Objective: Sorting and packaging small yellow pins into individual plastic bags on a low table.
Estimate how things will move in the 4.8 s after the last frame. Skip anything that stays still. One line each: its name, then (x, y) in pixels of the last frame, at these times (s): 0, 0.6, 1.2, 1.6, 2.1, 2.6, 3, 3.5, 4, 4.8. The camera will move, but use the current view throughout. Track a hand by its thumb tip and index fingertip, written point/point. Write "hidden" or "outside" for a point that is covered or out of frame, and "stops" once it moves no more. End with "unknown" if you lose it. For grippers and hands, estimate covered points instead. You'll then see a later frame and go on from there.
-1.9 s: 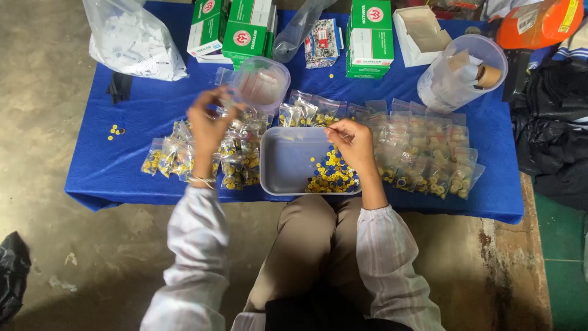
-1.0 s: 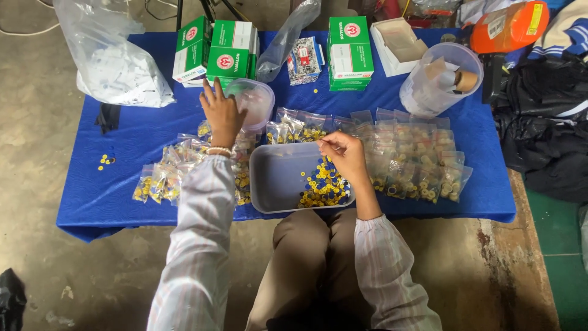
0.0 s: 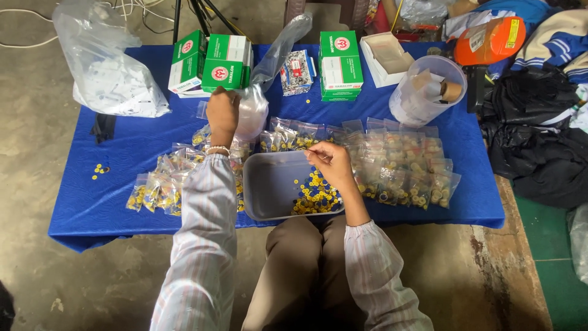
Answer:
small clear zip bag for pins: (246, 101) (295, 152) (289, 160) (287, 167) (286, 169) (286, 164) (289, 169) (284, 174) (283, 175) (288, 182)
left hand: (239, 98)/(237, 98) (295, 161)/(286, 147) (295, 168)/(292, 163) (284, 169)/(282, 177) (294, 180)/(288, 163) (281, 177)/(277, 167) (296, 180)/(290, 159) (289, 178)/(283, 164) (293, 184)/(284, 164) (299, 192)/(293, 174)
right hand: (307, 154)/(306, 151) (301, 152)/(301, 152) (296, 162)/(299, 163) (293, 168)/(294, 165) (292, 169)/(292, 164) (304, 159)/(294, 162) (295, 174)/(291, 171) (308, 173)/(309, 172) (323, 200)/(326, 197) (298, 178)/(294, 168)

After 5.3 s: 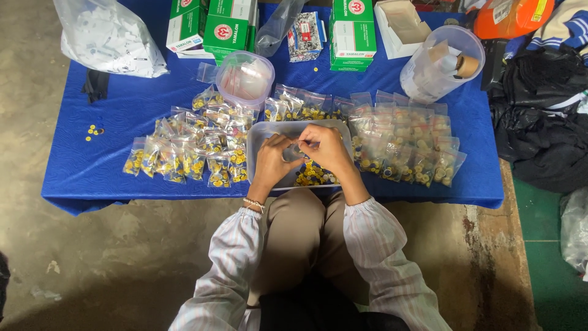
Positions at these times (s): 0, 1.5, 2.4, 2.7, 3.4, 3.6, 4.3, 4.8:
pinch of yellow and blue pins: hidden (317, 163) (311, 146) (305, 146) hidden hidden hidden hidden
right hand: (299, 144)/(298, 140) (315, 172)/(310, 165) (301, 148)/(298, 144) (296, 146)/(294, 140) (315, 140)/(311, 139) (316, 160)/(318, 151) (324, 175)/(322, 172) (317, 154)/(315, 144)

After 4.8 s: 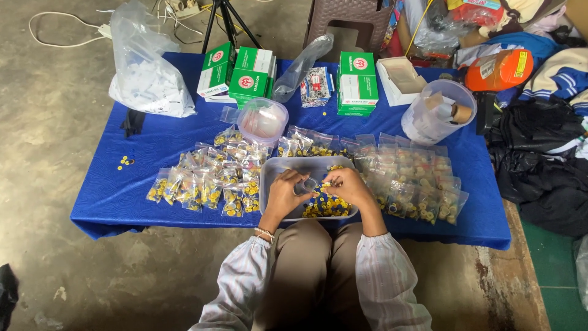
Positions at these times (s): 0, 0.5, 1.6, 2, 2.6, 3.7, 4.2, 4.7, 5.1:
pinch of yellow and blue pins: hidden hidden hidden hidden hidden (328, 194) (322, 181) (312, 183) (312, 183)
right hand: (325, 188)/(324, 179) (318, 189)/(314, 183) (315, 185)/(314, 182) (319, 185)/(319, 180) (316, 180)/(307, 178) (322, 202)/(320, 195) (314, 184)/(311, 178) (309, 184)/(306, 184) (311, 183)/(306, 181)

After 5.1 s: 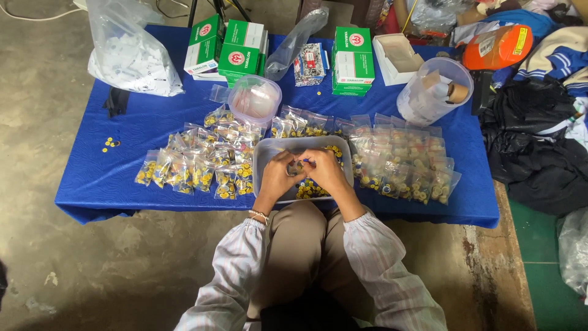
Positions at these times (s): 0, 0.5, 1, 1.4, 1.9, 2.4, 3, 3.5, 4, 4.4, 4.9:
small clear zip bag for pins: (295, 167) (293, 162) (296, 150) (293, 150) (192, 118) (203, 124) stops
small clear zip bag for pins: hidden hidden hidden hidden hidden hidden hidden (313, 120) (298, 143) (305, 152) (303, 157)
left hand: (309, 175)/(297, 165) (304, 169)/(297, 154) (287, 143)/(289, 128) (286, 143)/(293, 141) (200, 113)/(199, 108) (243, 95)/(242, 93) (255, 98)/(249, 99) (302, 142)/(306, 135) (298, 149)/(298, 153) (307, 152)/(306, 159) (309, 174)/(309, 152)
right hand: (305, 163)/(300, 161) (303, 157)/(302, 154) (301, 160)/(301, 134) (298, 158)/(302, 142) (306, 155)/(304, 144) (305, 155)/(304, 144) (305, 155)/(304, 145) (326, 133)/(322, 131) (312, 152)/(308, 149) (312, 151)/(312, 145) (305, 164)/(304, 159)

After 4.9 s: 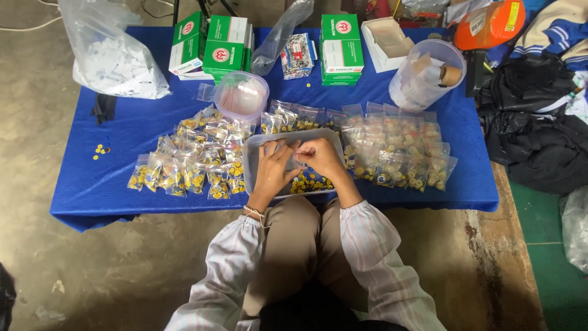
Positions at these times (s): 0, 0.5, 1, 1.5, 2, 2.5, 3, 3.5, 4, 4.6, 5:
small clear zip bag for pins: (293, 152) (289, 155) (281, 152) (279, 150) (290, 159) (290, 160) (287, 157) (286, 157) (287, 158) stops
pinch of yellow and blue pins: hidden hidden hidden hidden hidden hidden hidden hidden (309, 167) (305, 152) (303, 154)
left hand: (300, 168)/(299, 145) (296, 161)/(292, 146) (291, 158)/(280, 141) (290, 158)/(275, 134) (295, 168)/(291, 149) (295, 169)/(291, 151) (294, 166)/(287, 151) (294, 165)/(285, 152) (294, 168)/(287, 153) stops
right hand: (296, 158)/(295, 153) (294, 150)/(298, 147) (291, 185)/(297, 180) (302, 190)/(299, 192) (306, 156)/(304, 148) (297, 154)/(294, 147) (319, 164)/(320, 162) (307, 185)/(312, 180) (304, 176)/(302, 171) (298, 157)/(295, 149) (298, 158)/(294, 149)

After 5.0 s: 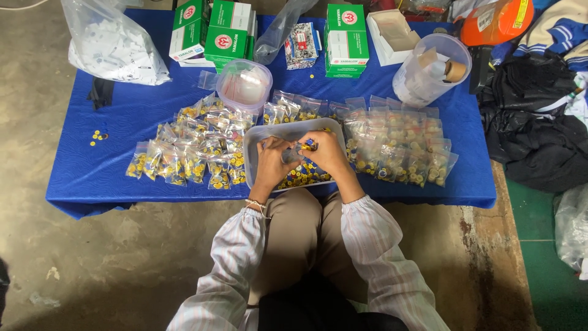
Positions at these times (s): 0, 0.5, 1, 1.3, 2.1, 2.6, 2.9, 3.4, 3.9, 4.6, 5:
pinch of yellow and blue pins: hidden hidden hidden hidden hidden (316, 149) (317, 137) (304, 139) (302, 140) hidden hidden
left hand: (298, 162)/(293, 148) (299, 161)/(293, 147) (299, 160)/(293, 149) (296, 152)/(287, 140) (295, 149)/(283, 139) (298, 153)/(288, 140) (300, 156)/(292, 141) (297, 156)/(293, 137) (297, 157)/(293, 135) (299, 158)/(293, 141) (298, 152)/(289, 135)
right hand: (301, 150)/(297, 141) (304, 143)/(296, 139) (309, 137)/(291, 136) (314, 151)/(309, 150) (303, 183)/(301, 183) (308, 157)/(305, 149) (306, 137)/(302, 128) (299, 144)/(293, 132) (300, 143)/(297, 134) (302, 138)/(290, 138) (306, 172)/(312, 170)

